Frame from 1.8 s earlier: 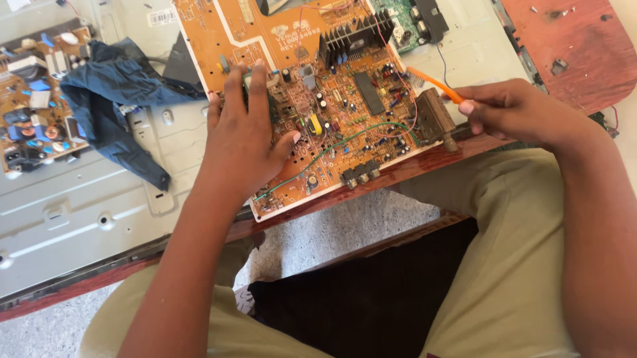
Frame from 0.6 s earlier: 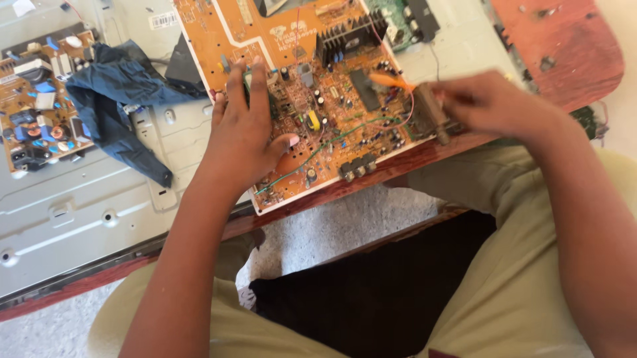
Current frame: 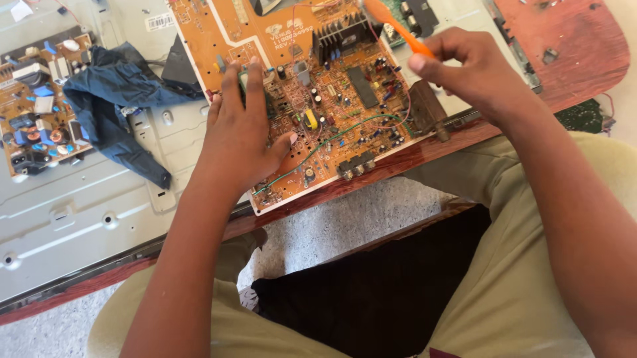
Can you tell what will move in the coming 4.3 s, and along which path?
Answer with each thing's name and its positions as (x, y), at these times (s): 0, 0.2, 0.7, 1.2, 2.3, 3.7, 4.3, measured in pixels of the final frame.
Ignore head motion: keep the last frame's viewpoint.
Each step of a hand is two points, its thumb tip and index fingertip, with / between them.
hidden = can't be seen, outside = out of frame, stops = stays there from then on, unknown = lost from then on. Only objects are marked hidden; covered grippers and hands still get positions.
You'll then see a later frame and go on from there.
orange toothbrush: (410, 40) (378, 71) (374, 89) (376, 83) (421, 70) (422, 66) (408, 50)
right hand: (420, 72)/(424, 67) (399, 92)/(396, 69) (404, 97)/(396, 86) (403, 94)/(396, 94) (402, 82)/(405, 81) (398, 67)/(400, 69) (406, 75)/(403, 72)

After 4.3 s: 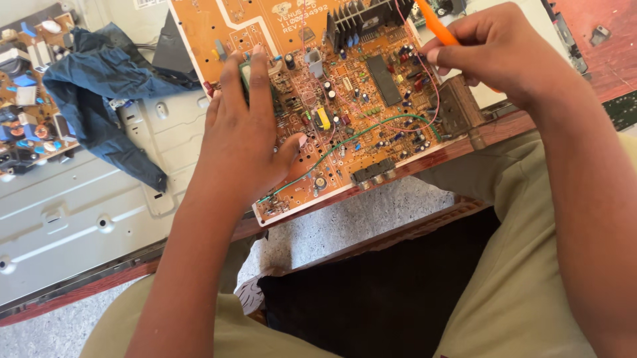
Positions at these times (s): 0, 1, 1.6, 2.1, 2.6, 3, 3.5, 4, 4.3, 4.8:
orange toothbrush: (438, 28) (436, 37) (433, 38) (420, 30) (432, 24) (430, 20) (432, 20) (436, 19) stops
right hand: (433, 61)/(429, 55) (432, 72)/(430, 64) (413, 73)/(426, 64) (414, 63)/(420, 62) (419, 58)/(422, 46) (420, 53)/(422, 49) (417, 55)/(425, 52) (412, 44)/(423, 55) (411, 45)/(422, 56) (407, 48)/(418, 52)

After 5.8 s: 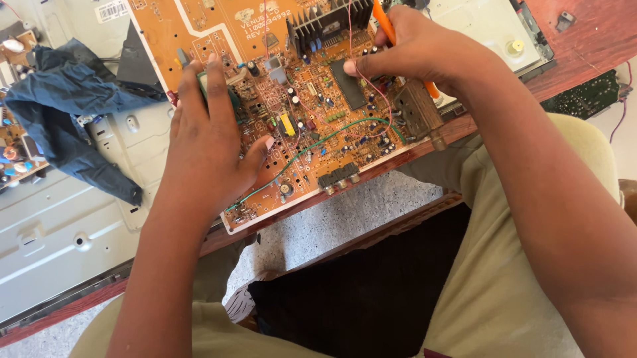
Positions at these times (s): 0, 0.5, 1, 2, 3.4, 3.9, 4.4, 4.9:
orange toothbrush: (388, 28) (388, 29) (391, 33) hidden (396, 38) (415, 46) (406, 49) (408, 51)
right hand: (356, 73)/(384, 42) (358, 71)/(370, 28) (375, 71)/(374, 34) (376, 75)/(399, 66) (370, 76)/(371, 60) (393, 71)/(395, 72) (390, 68)/(392, 74) (403, 67)/(394, 65)

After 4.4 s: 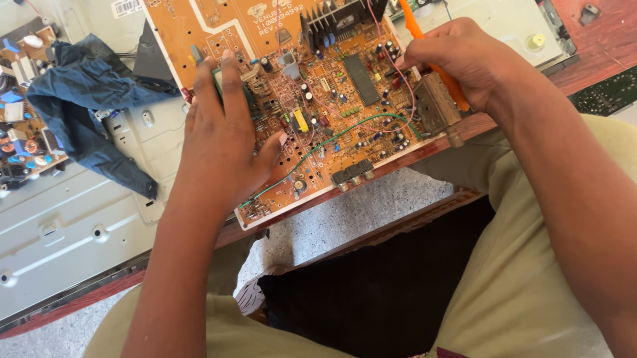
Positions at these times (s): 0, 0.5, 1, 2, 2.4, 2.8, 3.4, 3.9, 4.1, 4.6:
orange toothbrush: (422, 42) (424, 43) (421, 43) (418, 48) (415, 50) (415, 52) (420, 54) (428, 57) (423, 55) (434, 58)
right hand: (405, 62)/(407, 68) (419, 61)/(409, 58) (405, 68)/(404, 72) (406, 77)/(400, 75) (395, 76)/(399, 79) (402, 88)/(393, 81) (407, 84)/(406, 83) (419, 78)/(405, 78) (414, 86)/(403, 82) (419, 87)/(411, 74)

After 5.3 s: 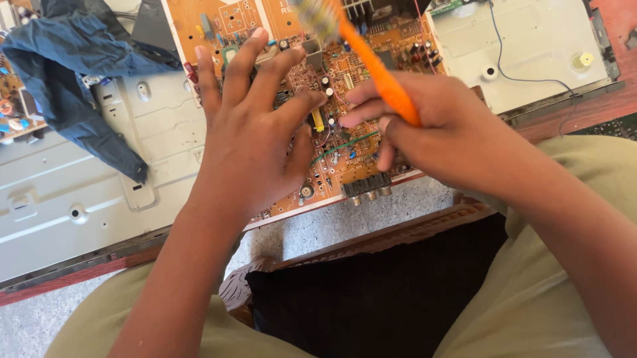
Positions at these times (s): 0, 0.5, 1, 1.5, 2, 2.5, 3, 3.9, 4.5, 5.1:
orange toothbrush: (378, 72) (374, 80) (381, 69) (371, 74) (382, 76) (401, 74) (397, 85) (512, 56) (443, 59) (458, 66)
left hand: (299, 133)/(316, 103) (328, 142)/(329, 124) (330, 142)/(322, 132) (322, 142)/(334, 138) (331, 149)/(338, 138) (336, 150)/(333, 143) (349, 153)/(338, 138) (367, 139)/(359, 134) (377, 139)/(390, 132) (376, 141)/(386, 141)
right hand: (398, 126)/(359, 93) (384, 128)/(352, 97) (383, 118)/(359, 105) (387, 122)/(359, 106) (386, 119)/(370, 114) (390, 124)/(371, 115) (398, 127)/(394, 121) (477, 59)/(488, 76) (421, 127)/(461, 78) (430, 121)/(472, 92)

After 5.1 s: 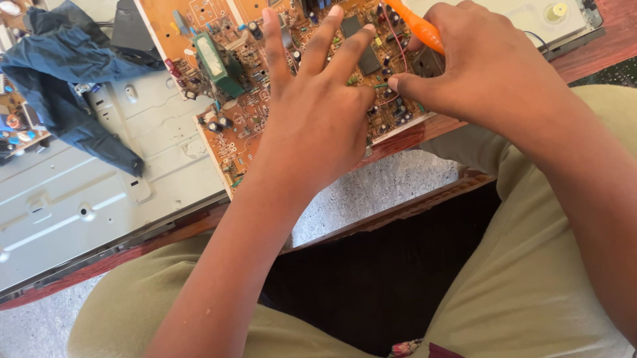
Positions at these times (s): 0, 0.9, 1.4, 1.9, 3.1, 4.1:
orange toothbrush: (418, 26) (416, 35) (415, 33) (421, 31) (466, 38) (485, 59)
left hand: (348, 113)/(358, 112) (382, 119)/(385, 92) (397, 126)/(394, 95) (400, 126)/(396, 94) (409, 112)/(405, 89) (410, 61)/(402, 51)
right hand: (398, 86)/(438, 51) (403, 105)/(432, 56) (408, 98)/(431, 36) (410, 104)/(427, 49) (425, 80)/(435, 44) (441, 20)/(443, 46)

